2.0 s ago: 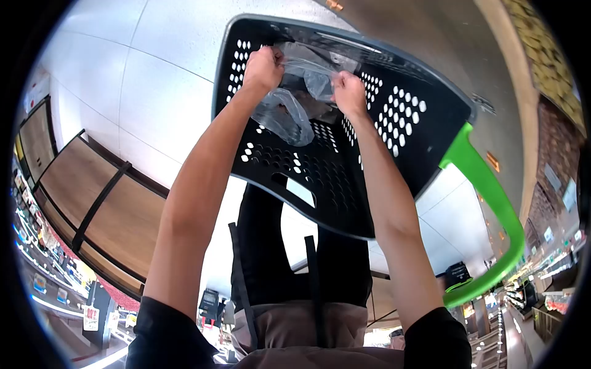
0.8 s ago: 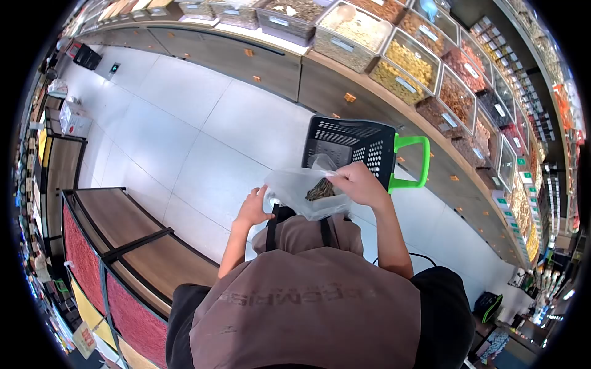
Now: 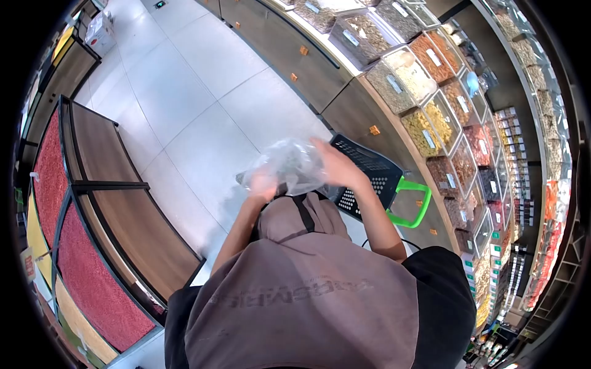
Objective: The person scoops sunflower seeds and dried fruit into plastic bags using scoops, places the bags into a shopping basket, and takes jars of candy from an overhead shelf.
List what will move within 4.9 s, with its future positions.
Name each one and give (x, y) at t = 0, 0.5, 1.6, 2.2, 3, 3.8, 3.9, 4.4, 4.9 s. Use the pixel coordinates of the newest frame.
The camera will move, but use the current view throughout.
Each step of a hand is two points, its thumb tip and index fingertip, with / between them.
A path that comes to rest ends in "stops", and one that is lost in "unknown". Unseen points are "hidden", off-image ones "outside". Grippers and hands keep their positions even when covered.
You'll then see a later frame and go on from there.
clear plastic bag for sunflower seeds: (286, 168) (300, 147) (352, 63) (355, 54) (363, 48) (365, 42) (368, 37) (385, 2) outside
left hand: (274, 172)/(276, 162) (308, 97)/(313, 87) (372, 18)/(375, 43) (377, 29)/(377, 37) (367, 19)/(374, 26) (369, 13)/(371, 15) (373, 8)/(375, 10) outside outside
right hand: (306, 168)/(305, 142) (307, 106)/(299, 93) (398, 13)/(397, 17) (381, 26)/(375, 29) (388, 40)/(374, 41) (390, 24)/(388, 27) (395, 19)/(396, 24) (439, 5)/(440, 5) outside

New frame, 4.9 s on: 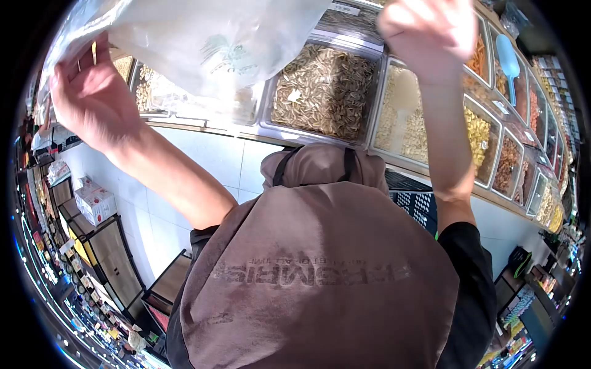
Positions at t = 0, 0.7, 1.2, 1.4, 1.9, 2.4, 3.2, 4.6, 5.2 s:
clear plastic bag for sunflower seeds: (208, 39) (126, 111) (206, 77) (202, 71) (200, 60) stops
clear sunflower seed bin lid: hidden hidden outside outside outside outside outside (316, 74) (322, 77)
left hand: (49, 81)/(63, 50) (46, 190)/(41, 167) (202, 125)/(204, 127) (202, 102)/(201, 103) outside outside outside (274, 86)/(271, 63) (273, 91)/(271, 62)
right hand: outside/(462, 9) (247, 118)/(268, 121) (248, 107)/(266, 116) (268, 95)/(282, 105) (322, 143)/(321, 155) (322, 116)/(320, 129) outside (360, 116)/(354, 123) (362, 124)/(356, 128)

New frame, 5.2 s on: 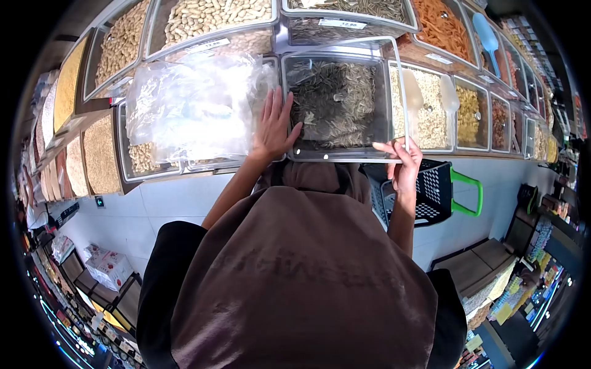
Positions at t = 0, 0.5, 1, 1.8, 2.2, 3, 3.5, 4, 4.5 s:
left hand: (299, 123)/(290, 93) (300, 117)/(291, 90) (302, 119)/(300, 93) (302, 117)/(301, 94) (373, 185)/(376, 175) (343, 251)/(342, 243) (378, 235)/(373, 231) (386, 222)/(383, 221) (446, 223)/(439, 216)
right hand: (399, 141)/(394, 145) (390, 140)/(387, 143) (381, 133)/(388, 146) (353, 154)/(366, 138) (354, 200)/(362, 189) (335, 271)/(329, 268) (348, 276)/(345, 272) (382, 273)/(379, 272) (413, 265)/(411, 264)

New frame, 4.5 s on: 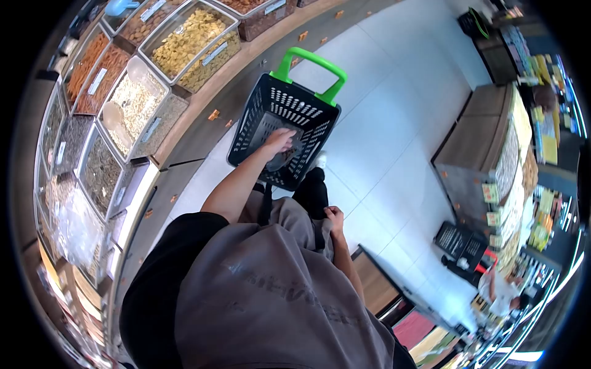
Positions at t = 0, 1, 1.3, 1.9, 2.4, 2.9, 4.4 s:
black shopping basket with green handle: (284, 129) (286, 156) (296, 155) (314, 145) (331, 112) (357, 78) (385, 18)
left hand: (295, 131)/(291, 132) (370, 170)/(364, 163) (368, 205)/(367, 194) (312, 224)/(315, 222) (298, 147)/(299, 144) (326, 78)/(325, 77) outside
right hand: (325, 208)/(324, 209) (360, 133)/(353, 131) (375, 173)/(374, 172) (333, 222)/(340, 217) (315, 162)/(320, 162) (335, 98)/(339, 103) (364, 21)/(364, 27)

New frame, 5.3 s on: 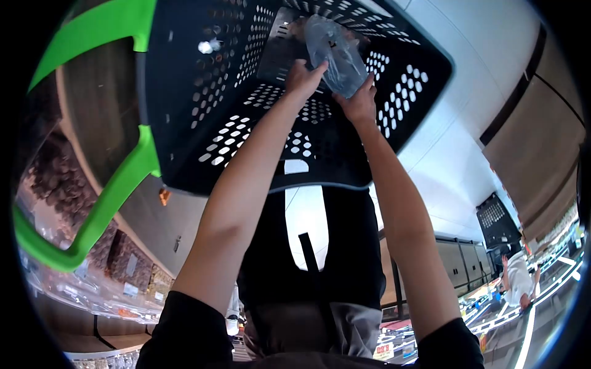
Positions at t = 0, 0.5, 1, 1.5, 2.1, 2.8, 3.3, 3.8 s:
clear plastic bag for dried fruit: (334, 55) (311, 93) outside (108, 298) (98, 269) (58, 221) (59, 214) (54, 236)
left hand: (317, 63)/(308, 66) (188, 254)/(231, 266) outside (129, 356)/(124, 350) (93, 331)/(90, 326) (68, 285)/(68, 273) (75, 268)/(65, 253) (65, 254)/(64, 247)
right hand: (340, 95)/(374, 75) (369, 223)/(372, 214) unknown

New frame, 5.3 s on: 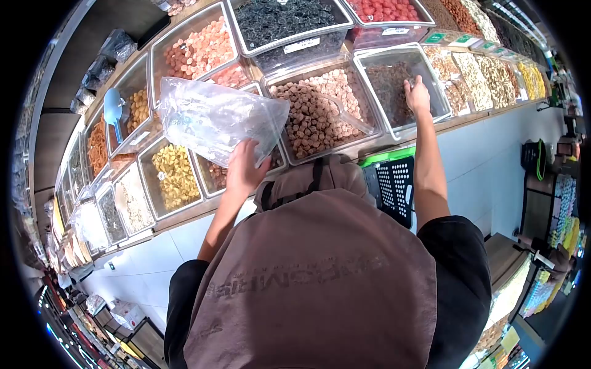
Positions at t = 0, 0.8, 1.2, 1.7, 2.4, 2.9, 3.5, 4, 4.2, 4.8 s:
black shopping basket with green handle: (390, 187) (390, 187) (390, 187) (390, 187) (390, 187) (385, 189) (395, 204) (416, 198) (426, 193) (449, 173)
clear plastic bag for dried fruit: (220, 118) (213, 141) stops
clear dried fruit bin lid: (404, 85) (322, 107) stops
left hand: (265, 156)/(257, 141) (271, 144)/(257, 125) (294, 152)/(284, 126) (296, 146)/(288, 120) (297, 139)/(292, 114) (303, 180)/(302, 168) (340, 235)/(346, 222) (393, 222)/(413, 212) (406, 218)/(425, 206) (455, 190)/(454, 175)
right hand: (406, 82)/(415, 81) (317, 105)/(328, 98) (313, 101)/(324, 95) (316, 106)/(327, 99) (328, 106)/(337, 98) (385, 144)/(393, 145) (372, 207)/(373, 213) (396, 224)/(396, 226) (409, 222)/(409, 225) (449, 166)/(450, 170)

